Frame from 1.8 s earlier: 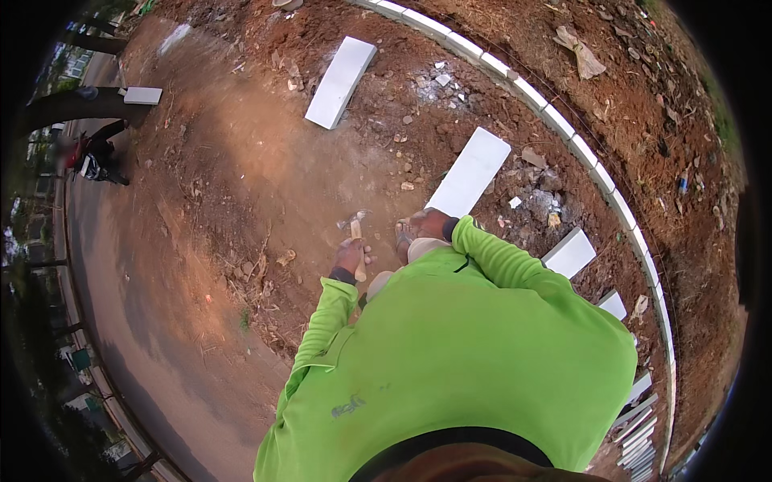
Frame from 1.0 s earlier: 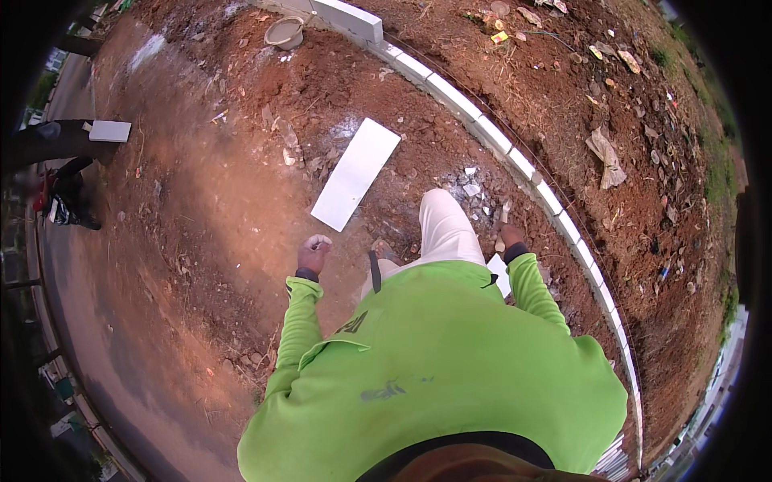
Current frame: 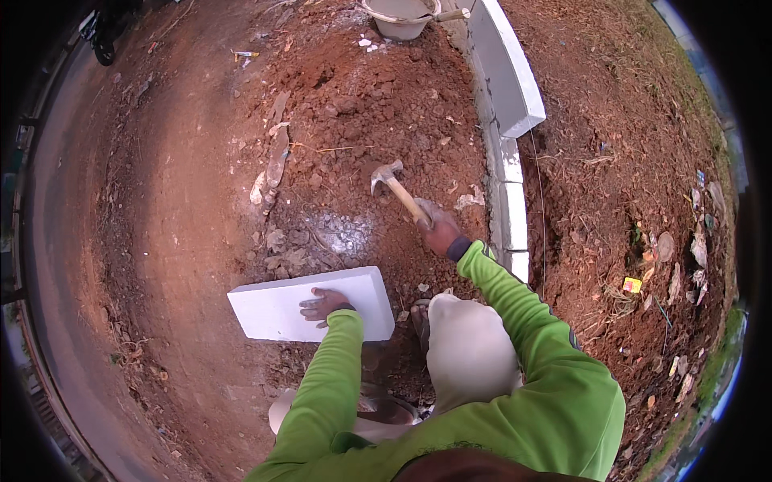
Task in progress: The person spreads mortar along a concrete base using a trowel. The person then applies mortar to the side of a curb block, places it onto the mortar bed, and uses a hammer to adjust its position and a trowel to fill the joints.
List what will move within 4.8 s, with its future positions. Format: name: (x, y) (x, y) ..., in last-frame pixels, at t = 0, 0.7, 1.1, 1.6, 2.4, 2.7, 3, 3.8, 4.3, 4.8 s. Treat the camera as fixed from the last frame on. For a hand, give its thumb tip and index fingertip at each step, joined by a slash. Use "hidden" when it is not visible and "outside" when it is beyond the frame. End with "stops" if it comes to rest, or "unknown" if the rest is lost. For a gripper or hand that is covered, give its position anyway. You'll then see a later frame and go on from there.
wooden-handled claw hammer: (407, 199) (353, 251) stops
bucket of mortar: (401, 12) (401, 12) (401, 12) (407, 11) (434, 129) (439, 195) (439, 198) (438, 214) stops
wooden-handled trowel: (439, 17) (439, 17) (439, 17) (447, 21) (530, 94) (508, 222) (487, 249) (482, 223) (497, 235) (484, 216)
right hand: (421, 220)/(419, 199) (362, 102)/(368, 90) (371, 31)/(384, 11) (395, 4)/(404, 4) (472, 41)/(470, 48) (463, 186)/(459, 191) (411, 214)/(415, 214) (498, 246)/(504, 227) (498, 255)/(503, 239) (491, 229)/(498, 227)

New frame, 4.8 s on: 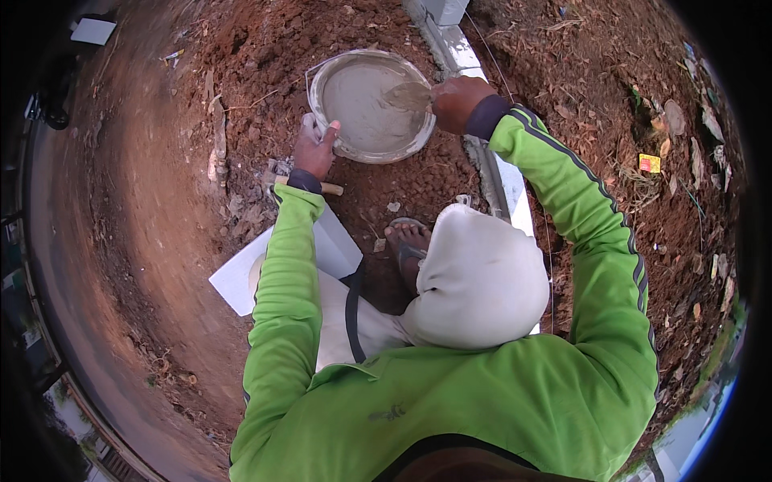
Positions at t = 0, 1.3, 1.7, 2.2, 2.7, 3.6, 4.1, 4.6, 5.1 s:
wooden-handled trowel: (425, 99) (468, 60) (481, 95) (481, 96) (470, 69) (485, 106) (459, 70) (465, 82) (490, 128)
left hand: (338, 123)/(328, 119) (301, 148)/(298, 143) (302, 147)/(300, 144) (301, 147)/(299, 145) (302, 147)/(301, 144) (303, 148)/(298, 144) (303, 148)/(298, 143) (299, 153)/(295, 149) (302, 147)/(301, 142)
right hand: (436, 109)/(447, 108) (462, 71)/(471, 69) (478, 111)/(485, 105) (477, 113)/(484, 106) (473, 78)/(475, 77) (480, 117)/(486, 112) (465, 77)/(469, 78) (465, 85)/(467, 101) (494, 128)/(496, 142)

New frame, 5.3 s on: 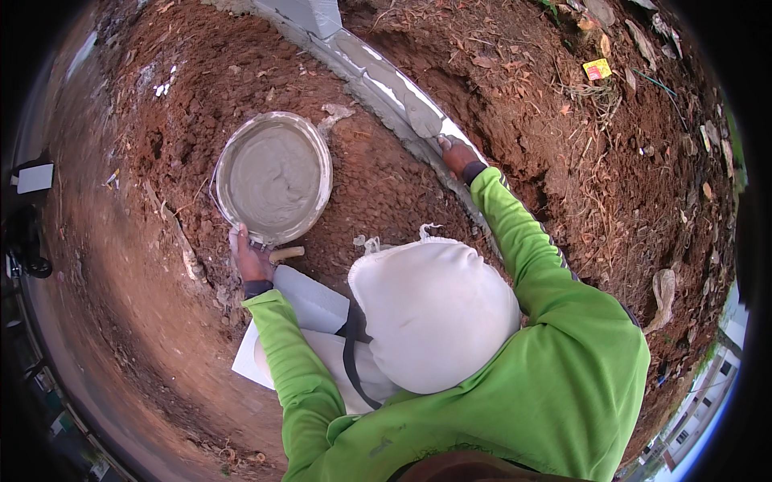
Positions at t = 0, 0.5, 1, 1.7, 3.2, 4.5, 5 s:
wooden-handled trowel: (437, 136) (407, 146) (345, 177) (400, 137) (469, 155) (469, 149) (500, 199)
left hand: (239, 226)/(241, 218) (235, 200)/(246, 187) (248, 203)/(256, 194) (237, 222)/(248, 213) (245, 241)/(243, 232) (247, 236)/(253, 236) (246, 237)/(250, 232)
right hand: (440, 136)/(443, 144) (420, 169)/(420, 156) (349, 184)/(348, 173) (409, 140)/(405, 152) (472, 175)/(478, 160) (471, 151)/(478, 156) (506, 206)/(509, 203)

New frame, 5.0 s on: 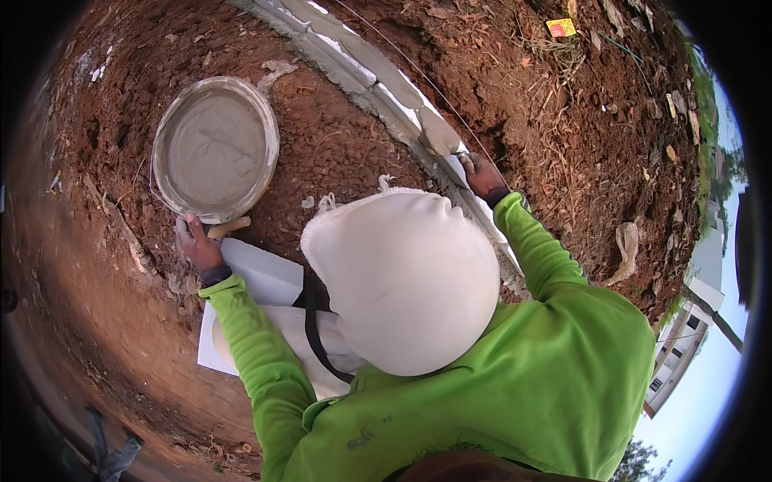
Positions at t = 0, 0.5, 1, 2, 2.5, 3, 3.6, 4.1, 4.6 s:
wooden-handled trowel: (456, 151) (451, 139) (450, 142) (444, 142) (452, 147) (451, 146) (313, 81) (273, 130) (442, 132)
left hand: (188, 215)/(192, 209) (187, 215)/(193, 214) (184, 217)/(193, 212) (186, 216)/(190, 209) (186, 214)/(189, 206) (185, 216)/(188, 209) (200, 201)/(189, 192) (198, 203)/(192, 194) (190, 209)/(184, 203)
right hand: (462, 158)/(464, 155) (449, 156)/(459, 145) (450, 162)/(459, 150) (444, 158)/(454, 145) (449, 160)/(460, 148) (448, 160)/(459, 147) (334, 104)/(337, 81) (279, 132)/(287, 130) (446, 149)/(450, 143)

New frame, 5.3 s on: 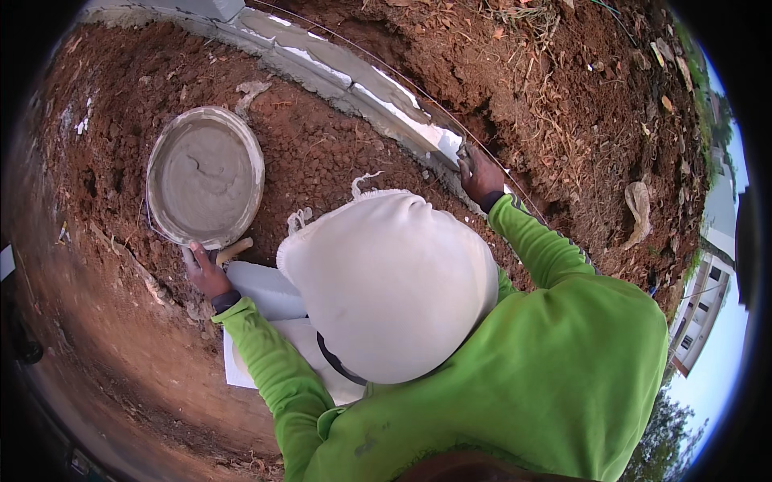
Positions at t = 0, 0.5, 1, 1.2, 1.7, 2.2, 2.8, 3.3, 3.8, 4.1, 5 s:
wooden-handled trowel: (462, 145) (438, 114) (457, 143) (469, 166) (443, 135) (473, 167) (329, 112) (206, 165) (221, 157) stops
white rectangular curb block: (263, 304) (263, 304) (263, 304) (263, 304) (263, 304) (263, 304) (263, 304) (263, 304) (262, 332) (248, 380) (260, 463)
left hand: (190, 244)/(187, 237) (191, 244)/(188, 238) (192, 245)/(189, 239) (192, 243)/(191, 238) (191, 244)/(187, 239) (193, 244)/(189, 238) (190, 240)/(190, 232) (222, 297)/(212, 303) (283, 331)/(293, 313) (265, 383)/(257, 362) outside
right hand: (460, 162)/(467, 147) (440, 133)/(446, 121) (458, 148)/(463, 151) (472, 167)/(475, 167) (448, 141)/(454, 143) (478, 174)/(481, 171) (339, 133)/(340, 122) (215, 211)/(205, 188) (264, 292)/(260, 266) (244, 379)/(234, 342) outside/(208, 470)

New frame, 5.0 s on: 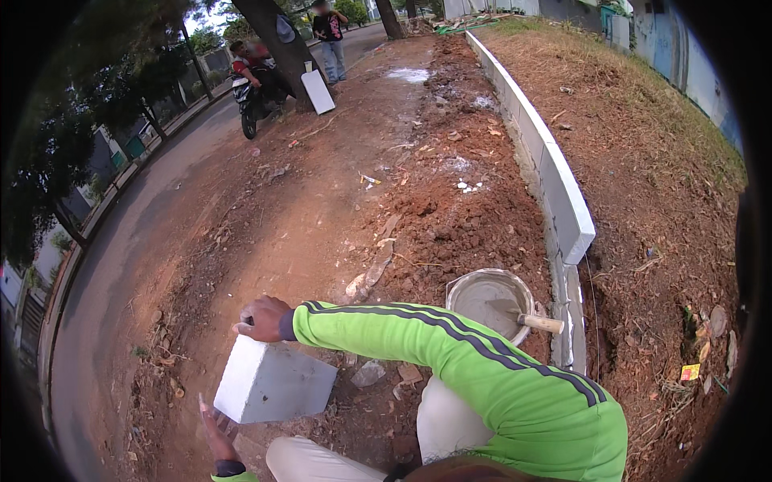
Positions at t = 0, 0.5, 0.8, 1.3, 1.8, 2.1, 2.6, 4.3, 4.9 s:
wooden-handled trowel: (521, 317) (472, 293) (524, 316) (524, 301) (529, 330) (474, 292) (318, 316) (316, 292) (320, 278)
white rectangular curb block: (275, 380) (277, 376) (279, 374) (274, 372) (295, 350) (290, 342) (298, 335) (294, 336) (287, 332)
left hand: (207, 402)/(213, 394) (247, 392)/(214, 372) (254, 398)/(210, 370) (255, 383)/(214, 378) (285, 358)/(242, 352) (290, 359)/(237, 344) (293, 343)/(243, 327) (291, 343)/(244, 327) (283, 343)/(236, 328)
right hand: (241, 325)/(255, 321) (464, 302)/(472, 281) (526, 330)/(533, 314) (532, 311)/(535, 305) (534, 322)/(534, 339) (487, 294)/(475, 304) (338, 328)/(324, 309) (325, 284)/(334, 301) (337, 307)/(331, 283)

